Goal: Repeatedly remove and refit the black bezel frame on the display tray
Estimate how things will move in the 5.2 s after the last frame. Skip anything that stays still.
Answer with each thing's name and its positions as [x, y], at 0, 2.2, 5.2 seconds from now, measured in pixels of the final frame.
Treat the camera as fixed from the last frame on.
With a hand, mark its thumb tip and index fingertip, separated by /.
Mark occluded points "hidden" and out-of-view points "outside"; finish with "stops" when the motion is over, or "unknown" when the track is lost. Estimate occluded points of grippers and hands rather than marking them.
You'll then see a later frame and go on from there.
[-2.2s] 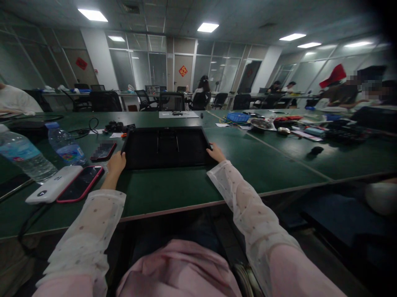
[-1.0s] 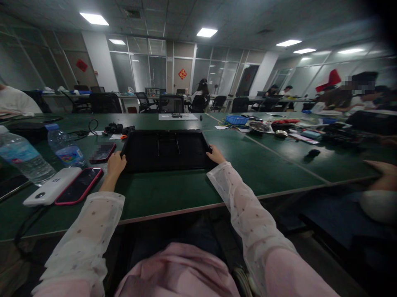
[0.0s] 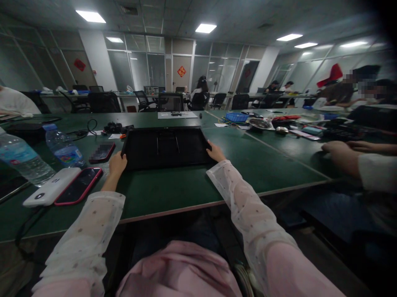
black bezel frame: [166, 148] [164, 148] [169, 129]
black display tray: [166, 148] [165, 149] [251, 141]
left hand: [125, 155]/[123, 153] [119, 154]/[111, 150] [125, 148]/[117, 144]
right hand: [207, 149]/[207, 140] [204, 149]/[205, 142] [214, 135]/[222, 123]

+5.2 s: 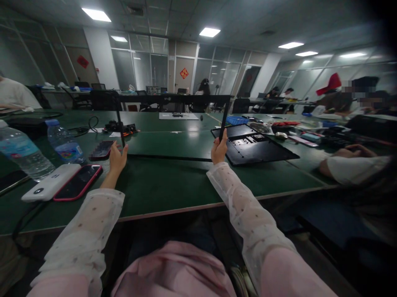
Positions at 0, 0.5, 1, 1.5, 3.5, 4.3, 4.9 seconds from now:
black bezel frame: [171, 130] [171, 132] [168, 145] [168, 150] [168, 153] [175, 150] [177, 144]
left hand: [126, 146]/[118, 142] [128, 149]/[125, 145] [128, 153]/[126, 149] [129, 158]/[126, 154] [127, 149]/[128, 142] [151, 167]/[148, 162] [148, 159]/[143, 158]
right hand: [215, 138]/[223, 126] [217, 143]/[221, 137] [211, 150]/[211, 148] [209, 153]/[210, 150] [210, 155]/[208, 148] [216, 153]/[215, 147] [222, 140]/[218, 140]

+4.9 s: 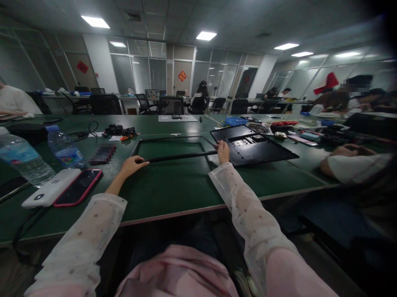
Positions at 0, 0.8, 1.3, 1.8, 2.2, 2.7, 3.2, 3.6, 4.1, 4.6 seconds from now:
black bezel frame: [177, 147] [169, 123] [166, 117] [177, 125] [174, 146] [171, 147] stops
black display tray: [250, 145] [249, 146] [218, 145] [193, 148] [170, 150] stops
left hand: [148, 162]/[143, 161] [142, 152]/[138, 153] [137, 150]/[133, 150] [139, 151]/[135, 150] [145, 161]/[141, 158] [140, 159]/[135, 164] [128, 158]/[125, 156] stops
right hand: [221, 142]/[217, 141] [254, 159]/[272, 157] [234, 152]/[248, 144] unknown

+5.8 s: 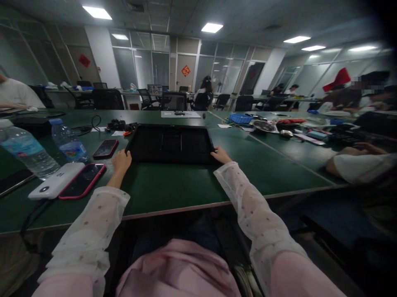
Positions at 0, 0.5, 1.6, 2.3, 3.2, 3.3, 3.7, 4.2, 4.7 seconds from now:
black bezel frame: [171, 144] [171, 143] hidden [244, 122] [178, 132] [176, 135] [174, 147] [174, 151] [176, 129]
black display tray: [171, 144] [172, 144] hidden [256, 142] stops
right hand: [212, 152]/[212, 148] [210, 147]/[212, 140] unknown

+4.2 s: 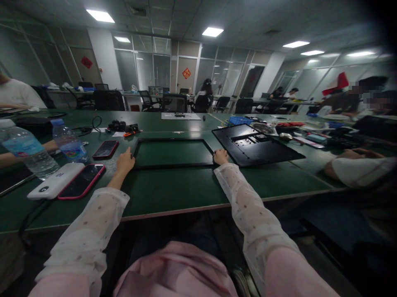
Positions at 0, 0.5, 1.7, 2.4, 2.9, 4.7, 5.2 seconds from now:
black bezel frame: [173, 153] [176, 131] [174, 153] [171, 142] [172, 150] [160, 107] [166, 109]
left hand: [133, 157]/[130, 148] [131, 146]/[123, 136] [134, 157]/[134, 151] [131, 148]/[134, 147] [131, 154]/[134, 153] [137, 146]/[134, 149] [138, 146]/[135, 147]
right hand: [215, 155]/[214, 154] [223, 143]/[226, 133] [215, 155]/[212, 150] [217, 151]/[218, 143] [213, 154]/[212, 146] [251, 161]/[274, 163] unknown

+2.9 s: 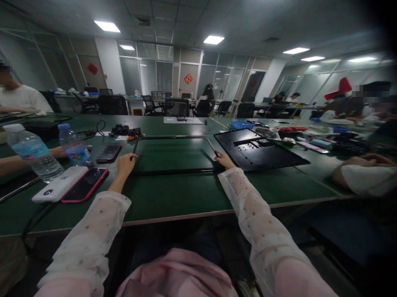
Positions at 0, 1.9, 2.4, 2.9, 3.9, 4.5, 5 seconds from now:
black bezel frame: [174, 154] [164, 112] [169, 115] [178, 134] [181, 144] [180, 149] [179, 150]
black display tray: [258, 149] [255, 149] hidden hidden [180, 151] stops
left hand: [134, 158]/[137, 157] [140, 150]/[137, 153] [141, 151]/[138, 151] [145, 155]/[141, 152] [155, 165]/[150, 163] [140, 159]/[136, 155] [138, 160]/[137, 157]
right hand: [215, 159]/[214, 151] [254, 166]/[279, 169] unknown

